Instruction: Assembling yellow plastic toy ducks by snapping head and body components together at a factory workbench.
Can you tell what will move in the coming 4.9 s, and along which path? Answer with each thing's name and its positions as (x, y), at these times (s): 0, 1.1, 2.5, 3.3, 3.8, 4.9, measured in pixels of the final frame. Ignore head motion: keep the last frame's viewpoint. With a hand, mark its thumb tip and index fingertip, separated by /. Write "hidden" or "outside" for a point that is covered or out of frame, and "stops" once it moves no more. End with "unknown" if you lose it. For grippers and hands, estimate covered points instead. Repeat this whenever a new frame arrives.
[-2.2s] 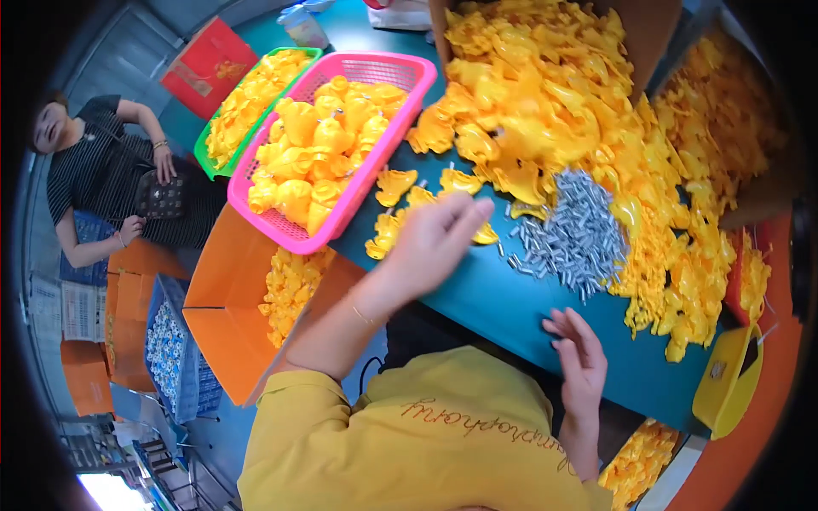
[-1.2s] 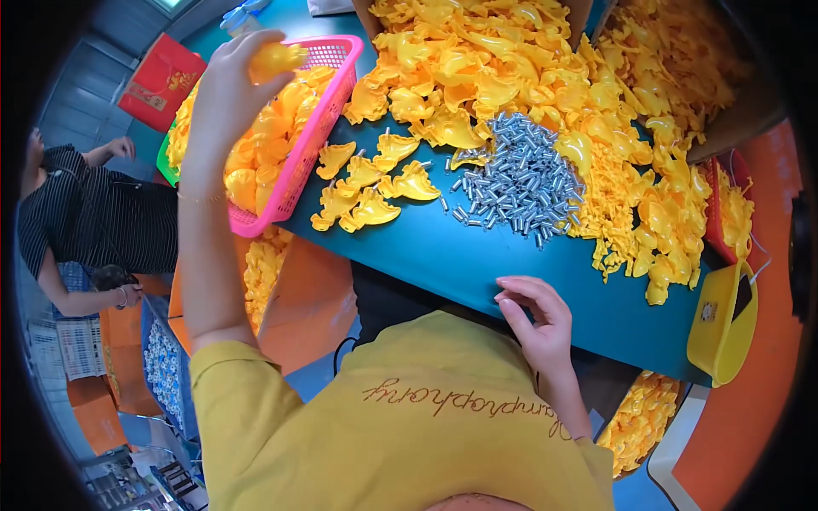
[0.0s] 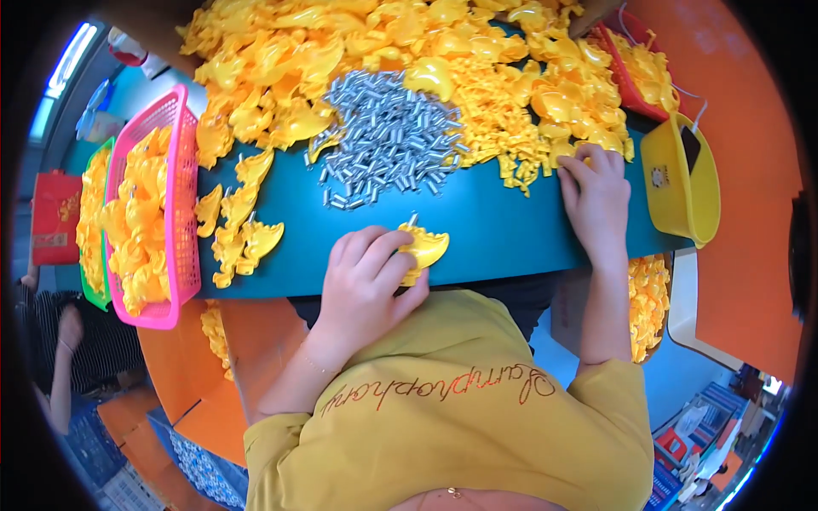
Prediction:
yellow duck shell half with metal pin: (422, 249) (432, 236) (445, 237) (440, 244) (439, 247) (440, 251)
small yellow dome insert: hidden (493, 206) (433, 246) (425, 251) stops
left hand: (416, 272)/(408, 264) (437, 271)/(422, 204) (440, 277)/(433, 210) (432, 286)/(432, 215) stops
right hand: (568, 175)/(564, 163) (506, 226)/(497, 209) (443, 266)/(434, 236) (433, 268)/(445, 263) (554, 103)/(556, 94) (540, 18)/(557, 10)

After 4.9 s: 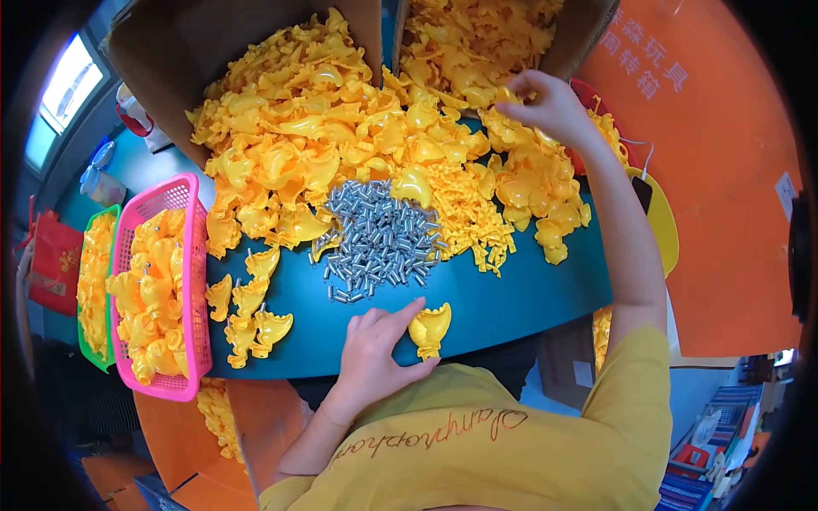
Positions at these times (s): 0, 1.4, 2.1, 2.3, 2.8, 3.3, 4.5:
yellow duck shell half with metal pin: (432, 328) (425, 322) (427, 328) (432, 326) (429, 326) (429, 324) (436, 345)
yellow duck shell cover half: (507, 98) (468, 310) (426, 325) (430, 325) (428, 324) (427, 322) (435, 342)
left hand: (430, 359)/(423, 302) (425, 356)/(415, 295) (429, 357)/(420, 294) (431, 354)/(421, 292) (432, 355)/(419, 291) (437, 354)/(419, 292) (438, 377)/(425, 322)
right hand: (502, 113)/(516, 100) (479, 347)/(468, 293) (441, 368)/(431, 315) (443, 366)/(435, 314) (445, 361)/(432, 312) (452, 350)/(431, 303) (444, 371)/(442, 320)

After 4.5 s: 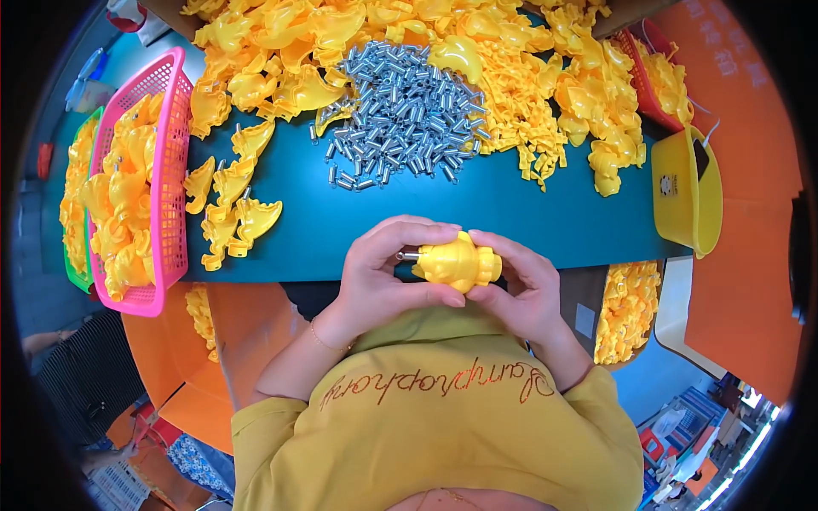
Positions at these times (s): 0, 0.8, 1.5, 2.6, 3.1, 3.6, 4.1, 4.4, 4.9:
yellow duck shell half with metal pin: (456, 264) (459, 235) (458, 250) (454, 244) (449, 248) (448, 243) (441, 253) (444, 250) (386, 216)
yellow duck shell cover half: (456, 261) (460, 237) (461, 248) (455, 242) (450, 247) (448, 238) (443, 249) (446, 246) (386, 211)
left hand: (453, 306)/(448, 234) (433, 251)/(423, 209) (461, 285)/(464, 211) (460, 267)/(453, 218) (453, 267)/(453, 222) (448, 275)/(446, 215) (444, 275)/(442, 233) (435, 267)/(445, 230) (378, 247)/(376, 220)
right hand: (461, 299)/(469, 234) (445, 271)/(460, 220) (475, 253)/(461, 214) (475, 246)/(465, 221) (469, 253)/(466, 232) (467, 266)/(466, 227) (451, 268)/(450, 233) (454, 264)/(456, 231) (463, 260)/(457, 220)

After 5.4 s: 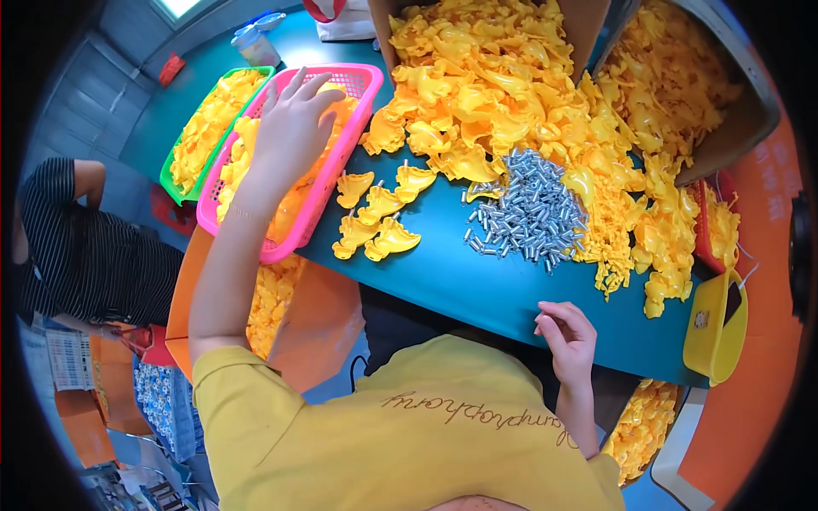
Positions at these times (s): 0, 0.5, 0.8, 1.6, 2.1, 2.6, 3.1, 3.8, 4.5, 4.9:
yellow duck shell half with metal pin: (414, 180) (417, 179) (462, 244) (529, 312) (529, 310) (530, 312) stops
small yellow dome insert: hidden hidden hidden hidden (648, 286) (596, 327) (533, 313) (525, 310) stops
left hand: (331, 108)/(335, 98) (406, 205)/(399, 189) (448, 270)/(443, 257) (504, 342)/(525, 270) (508, 340)/(531, 290) stops
right hand: (541, 320)/(539, 306) (538, 325)/(536, 313) (564, 313)/(565, 303) (625, 292)/(627, 284) (651, 295)/(662, 299) (587, 333)/(606, 307) (531, 331)/(539, 299) (521, 327)/(533, 304) (602, 238)/(609, 225) (594, 204)/(599, 184)

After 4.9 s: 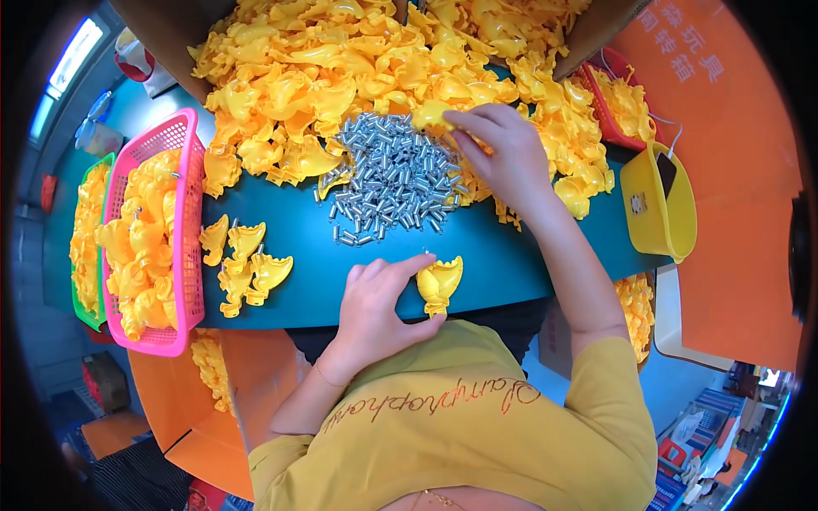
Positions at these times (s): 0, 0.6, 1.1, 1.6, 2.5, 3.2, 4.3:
yellow duck shell half: (432, 118) (464, 222) stops
yellow duck shell cover half: hidden hidden hidden hidden (495, 100) (525, 264) (443, 288)
right hand: (458, 137)/(456, 114) (478, 214)/(482, 210) (525, 151)/(528, 141) (489, 53)/(481, 45) (505, 116)/(497, 98) (525, 282)/(540, 238) (460, 324)/(448, 275)

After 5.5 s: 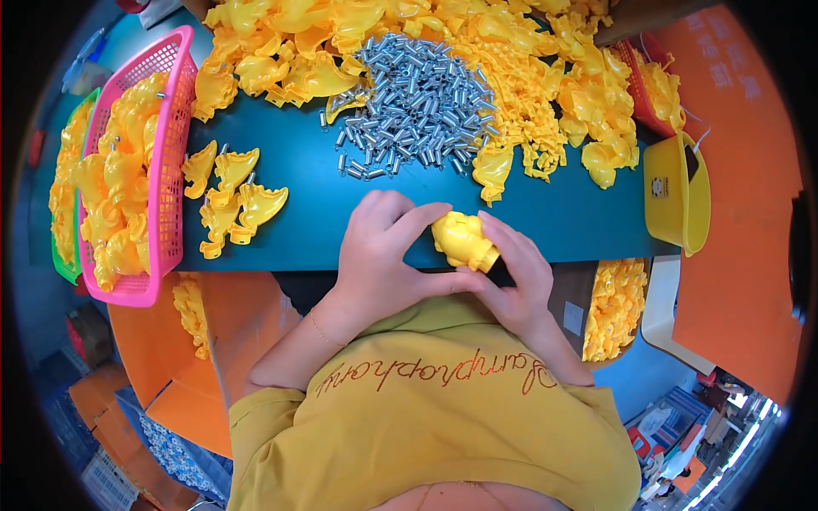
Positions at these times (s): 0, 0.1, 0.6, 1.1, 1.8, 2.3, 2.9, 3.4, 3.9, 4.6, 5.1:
yellow duck shell half with metal pin: (464, 243) (472, 248) (472, 280) (479, 251) (447, 249) (452, 253) (445, 238) (437, 244) (439, 242) (440, 239) (429, 245)
small yellow dome insert: hidden hidden hidden hidden hidden hidden (433, 237) (429, 239) (430, 238) (435, 232) (470, 232)
yellow duck shell cover half: (464, 239) (473, 245) (473, 276) (483, 249) (451, 246) (464, 251) (545, 224) stops
left hand: (464, 278)/(449, 204) (462, 282)/(450, 207) (463, 316)/(464, 249) (460, 287)/(434, 209) (437, 275)/(461, 203) (434, 280)/(457, 206) (435, 274)/(443, 199) (427, 278)/(436, 201) (430, 278)/(437, 198) (433, 275)/(437, 193) (428, 275)/(426, 203)
right hand: (461, 279)/(484, 224) (467, 278)/(490, 222) (475, 308)/(483, 246) (460, 300)/(500, 242) (462, 282)/(452, 222) (464, 282)/(460, 224) (526, 250)/(546, 193) (458, 250)/(450, 240) (453, 231)/(455, 222) (472, 244)/(457, 222) (466, 254)/(471, 263)

